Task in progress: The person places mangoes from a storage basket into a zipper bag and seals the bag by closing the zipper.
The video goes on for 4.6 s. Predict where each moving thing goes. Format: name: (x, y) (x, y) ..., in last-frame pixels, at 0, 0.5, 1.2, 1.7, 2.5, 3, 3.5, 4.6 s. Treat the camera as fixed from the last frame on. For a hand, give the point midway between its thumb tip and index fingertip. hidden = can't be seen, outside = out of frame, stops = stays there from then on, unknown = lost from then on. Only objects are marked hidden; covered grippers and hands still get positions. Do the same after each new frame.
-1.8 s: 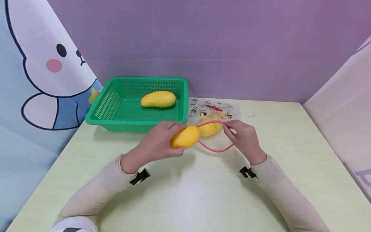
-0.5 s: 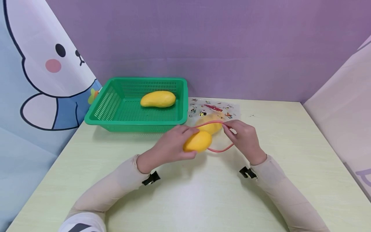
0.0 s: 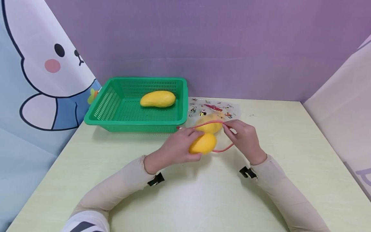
small orange-yellow mango: (202, 144) (206, 144) (213, 143) (215, 139) (217, 136) (217, 135) (216, 133) (215, 132)
left hand: (201, 144) (205, 144) (213, 144) (216, 141) (219, 139) (221, 139) (221, 138) (220, 134)

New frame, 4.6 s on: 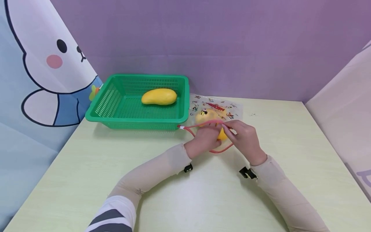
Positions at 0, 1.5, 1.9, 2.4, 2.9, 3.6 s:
left hand: (221, 133) (192, 115) (170, 100) (156, 98) (156, 96) unknown

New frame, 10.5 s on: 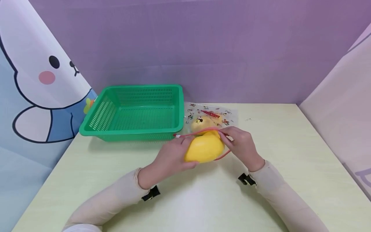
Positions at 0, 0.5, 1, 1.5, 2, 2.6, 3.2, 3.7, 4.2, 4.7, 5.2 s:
small orange-yellow mango: (212, 134) (212, 133) (211, 132) (212, 131) (211, 128) (211, 128) stops
long yellow mango: (202, 149) (205, 148) (207, 147) (208, 145) (208, 144) (208, 144) (208, 143) stops
yellow mango: (206, 124) (206, 124) (206, 124) (205, 120) (205, 118) (205, 117) (204, 116) (203, 115) stops
left hand: (195, 151) (199, 149) (205, 147) (207, 144) (210, 144) (208, 144) (209, 144) (211, 146) (213, 146) (214, 142) (213, 143)

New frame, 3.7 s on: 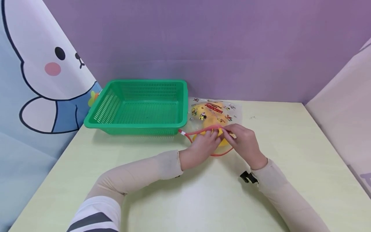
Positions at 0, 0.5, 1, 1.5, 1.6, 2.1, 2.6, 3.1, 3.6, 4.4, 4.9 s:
left hand: (213, 142) (215, 141) (217, 138) (215, 138) (214, 139) (214, 136) (213, 132) (213, 131) (207, 143) (177, 133) (173, 134)

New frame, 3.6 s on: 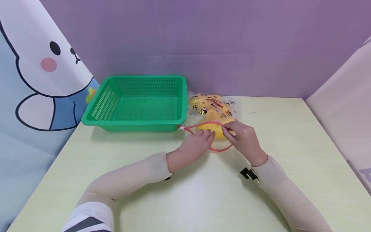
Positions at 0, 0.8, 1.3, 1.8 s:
left hand: (208, 138) (178, 129) (173, 130) (174, 128)

